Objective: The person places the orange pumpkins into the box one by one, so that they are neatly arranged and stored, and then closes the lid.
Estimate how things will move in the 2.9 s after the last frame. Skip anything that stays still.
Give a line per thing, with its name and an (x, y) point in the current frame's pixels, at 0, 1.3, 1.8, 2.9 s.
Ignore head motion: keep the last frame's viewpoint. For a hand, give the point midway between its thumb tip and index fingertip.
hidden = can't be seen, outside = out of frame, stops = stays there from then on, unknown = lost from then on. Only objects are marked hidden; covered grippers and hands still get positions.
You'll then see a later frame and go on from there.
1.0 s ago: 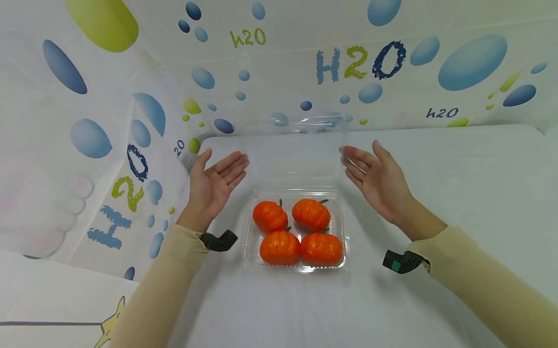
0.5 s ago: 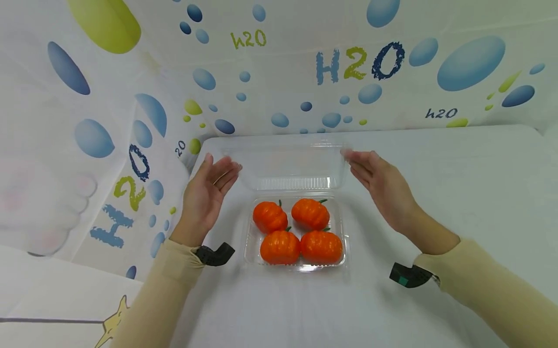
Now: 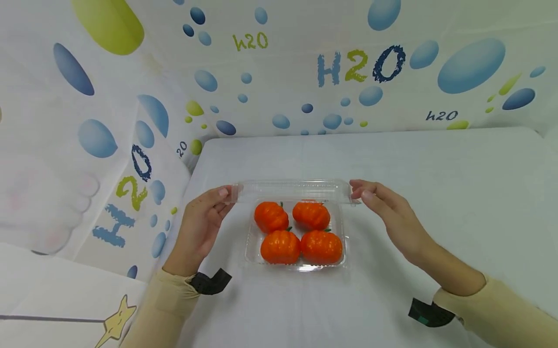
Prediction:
clear plastic clamshell box lid: (295, 191) (295, 229) stops
left hand: (222, 189) (237, 242) (238, 264) (237, 267)
right hand: (350, 196) (341, 258) (341, 272) (342, 273)

